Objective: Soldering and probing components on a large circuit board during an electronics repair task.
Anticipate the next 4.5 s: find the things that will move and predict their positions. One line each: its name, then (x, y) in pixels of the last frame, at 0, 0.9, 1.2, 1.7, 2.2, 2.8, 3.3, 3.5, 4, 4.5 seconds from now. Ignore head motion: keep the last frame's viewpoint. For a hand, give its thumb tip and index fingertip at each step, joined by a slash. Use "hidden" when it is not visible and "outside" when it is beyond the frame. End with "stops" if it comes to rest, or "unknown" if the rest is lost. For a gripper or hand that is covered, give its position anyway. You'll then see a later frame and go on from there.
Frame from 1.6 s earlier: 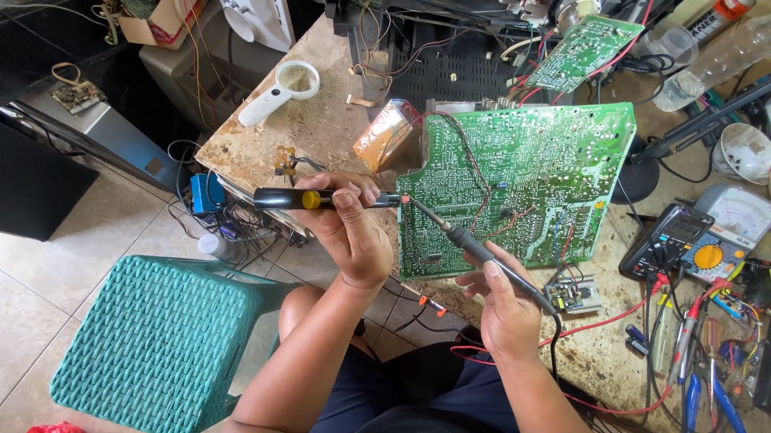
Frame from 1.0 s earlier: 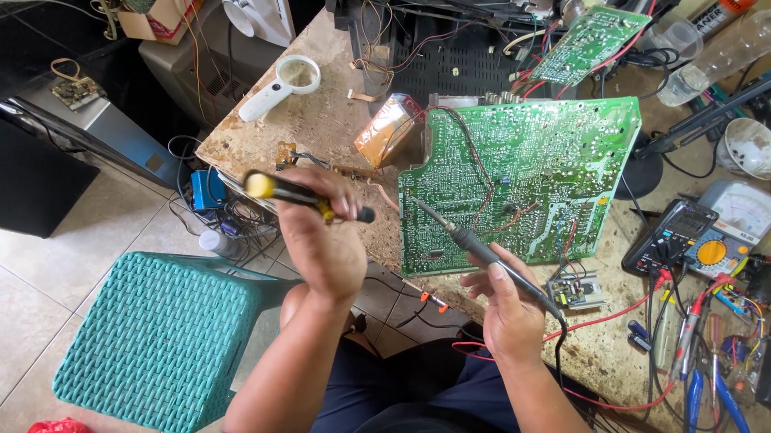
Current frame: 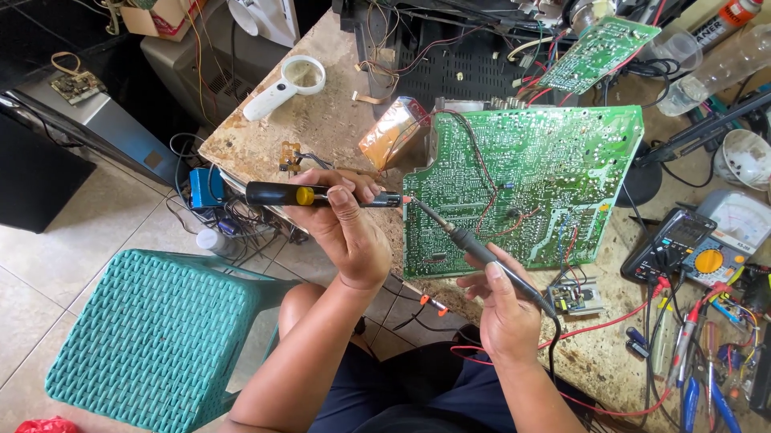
black and yellow desoldering pump: (323, 196) (323, 206) (323, 208) (312, 195) (314, 196) (322, 192) (326, 188) (328, 191) (313, 194) (307, 199)
soldering iron: (481, 251) (490, 260) (480, 258) (462, 275) (448, 281) (460, 271) (461, 266) (462, 266) (480, 278) (492, 255)
small orange nozzle sleeve: (407, 200) (402, 213) (397, 210) (390, 206) (393, 199) (403, 194) (405, 194) (409, 194) (396, 202) hidden
left hand: (334, 190)/(318, 182) (335, 204)/(333, 198) (308, 201)/(345, 214) (312, 195)/(311, 179) (323, 192)/(313, 181) (339, 184)/(318, 172) (338, 182)/(325, 173) (341, 185)/(327, 173) (330, 184)/(319, 179) (298, 188)/(320, 191)
right hand: (493, 270)/(489, 245) (500, 277)/(497, 252) (489, 278)/(489, 251) (457, 294)/(473, 270) (440, 299)/(457, 282) (456, 293)/(469, 270) (463, 290)/(473, 267) (464, 289)/(474, 264) (480, 294)/(488, 272) (495, 280)/(501, 256)

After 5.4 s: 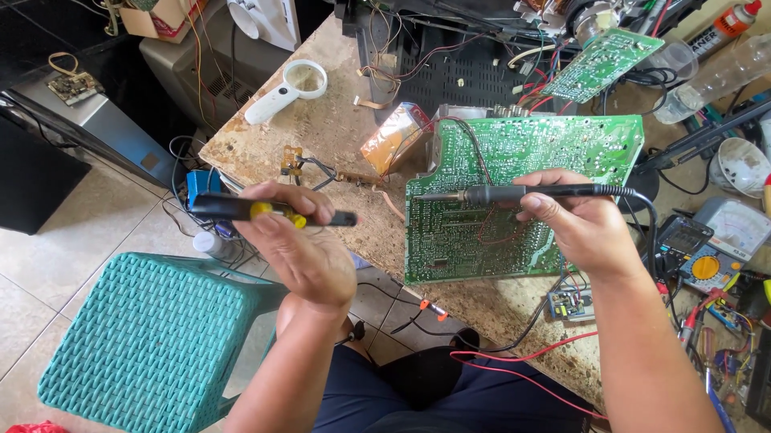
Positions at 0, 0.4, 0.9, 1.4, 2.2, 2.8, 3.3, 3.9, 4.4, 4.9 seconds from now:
black and yellow desoldering pump: (275, 213) (304, 212) (314, 208) (327, 207) (311, 231) (287, 219) (312, 209) (319, 207) (325, 206) (319, 221)
soldering iron: (512, 192) (513, 188) (510, 187) (512, 186) (533, 205) (511, 194) (512, 184) (507, 180) (509, 180) (522, 188)
small orange nozzle sleeve: hidden (396, 202) (404, 200) (411, 197) hidden hidden (398, 207) (407, 201) stops
left hand: (267, 219)/(278, 196) (316, 202)/(298, 195) (326, 199)/(310, 191) (340, 200)/(320, 192) (270, 257)/(331, 241) (290, 220)/(282, 198) (327, 201)/(304, 195) (331, 199)/(313, 190) (336, 200)/(318, 191) (322, 210)/(316, 209)
right hand: (527, 197)/(520, 184) (527, 193)/(519, 179) (525, 192)/(515, 180) (526, 192)/(516, 178) (547, 212)/(538, 196) (527, 197)/(519, 185) (524, 187)/(513, 176) (522, 177)/(512, 170) (524, 178)/(514, 170) (538, 189)/(530, 179)

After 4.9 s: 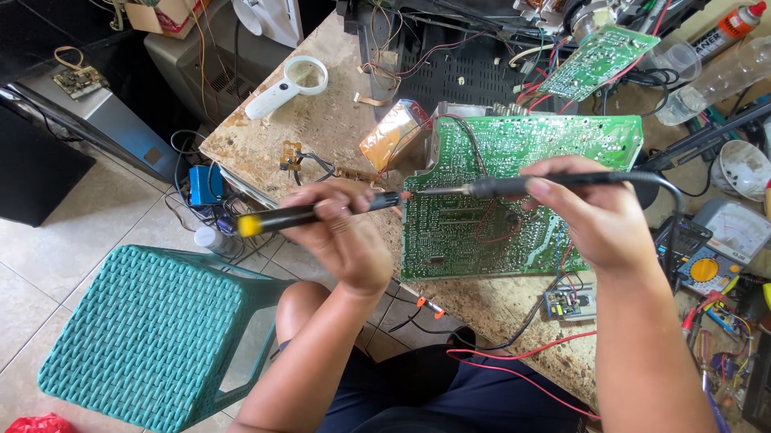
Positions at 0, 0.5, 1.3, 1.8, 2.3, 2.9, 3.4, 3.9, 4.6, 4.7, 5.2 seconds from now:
black and yellow desoldering pump: (318, 213) (331, 307) (295, 304) (308, 311) (300, 304) (374, 343) (424, 390) (441, 404) (401, 327) (398, 328) (459, 376)
soldering iron: (520, 185) (481, 345) (468, 402) (605, 318) (663, 271) (501, 295) (506, 388) outside outside outside outside
small orange nozzle sleeve: (405, 195) (366, 324) hidden hidden (651, 293) hidden hidden hidden (424, 337) (422, 337) (494, 376)
left hand: (321, 203)/(315, 202) (316, 282)/(314, 286) (284, 280)/(285, 291) (306, 301)/(302, 289) (308, 299)/(309, 288) (406, 365)/(424, 343) (460, 397)/(459, 383) (465, 411)/(467, 403) (415, 349)/(420, 331) (414, 350)/(418, 333) (489, 382)/(486, 371)
right hand: (536, 187)/(529, 176) (464, 386)/(463, 386) outside/(458, 406) (634, 384)/(571, 352) (653, 278)/(659, 284) (501, 347)/(491, 344) (487, 419)/(516, 425) outside outside outside (645, 404)/(625, 391)

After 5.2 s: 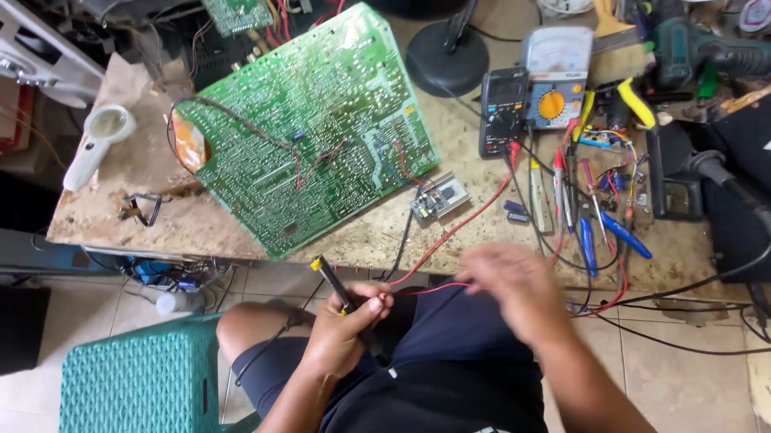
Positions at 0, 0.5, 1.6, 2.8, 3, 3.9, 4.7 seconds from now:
black and yellow desoldering pump: (351, 313) (351, 304) (364, 305) (367, 292) (355, 296) (376, 289) (430, 256)
small orange nozzle sleeve: (383, 297) (398, 302) (388, 289) (395, 271) (382, 272) (413, 278) (464, 255)
pink-handled screwdriver: (593, 192) (593, 192) (589, 187) (427, 226) (427, 226) (535, 227) (523, 254)
left hand: (379, 305)/(375, 297) (395, 309)/(391, 304) (385, 293)/(376, 286) (390, 271)/(385, 265) (380, 275)/(374, 267) (413, 284)/(407, 272) (465, 260)/(463, 252)
right hand: (489, 257)/(477, 254) (403, 302)/(402, 301) (591, 209)/(602, 219) (475, 219)/(473, 205) (473, 241)/(472, 235) (522, 235)/(530, 209) (521, 265)/(548, 232)

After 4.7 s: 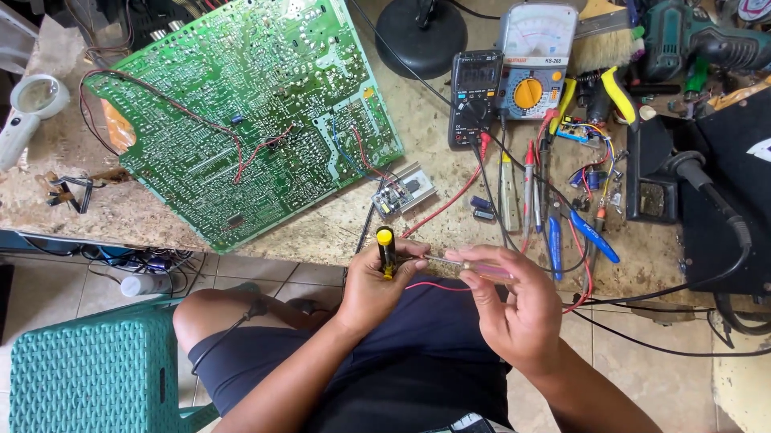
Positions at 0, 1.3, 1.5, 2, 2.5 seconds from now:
black and yellow desoldering pump: (387, 256) (403, 283) (341, 303) (215, 333) (229, 325)
small orange nozzle sleeve: (423, 256) (430, 268) (417, 272) (348, 304) (272, 350)
pink-handled screwdriver: (472, 266) (465, 263) (450, 260) (387, 290) (310, 352)
left hand: (424, 261)/(421, 253) (432, 276)/(428, 273) (374, 285)/(372, 284) (176, 308)/(195, 304) (190, 310)/(204, 311)
right hand: (472, 276)/(497, 247) (434, 270)/(432, 268) (426, 269)/(422, 271) (357, 306)/(355, 298) (283, 356)/(277, 351)

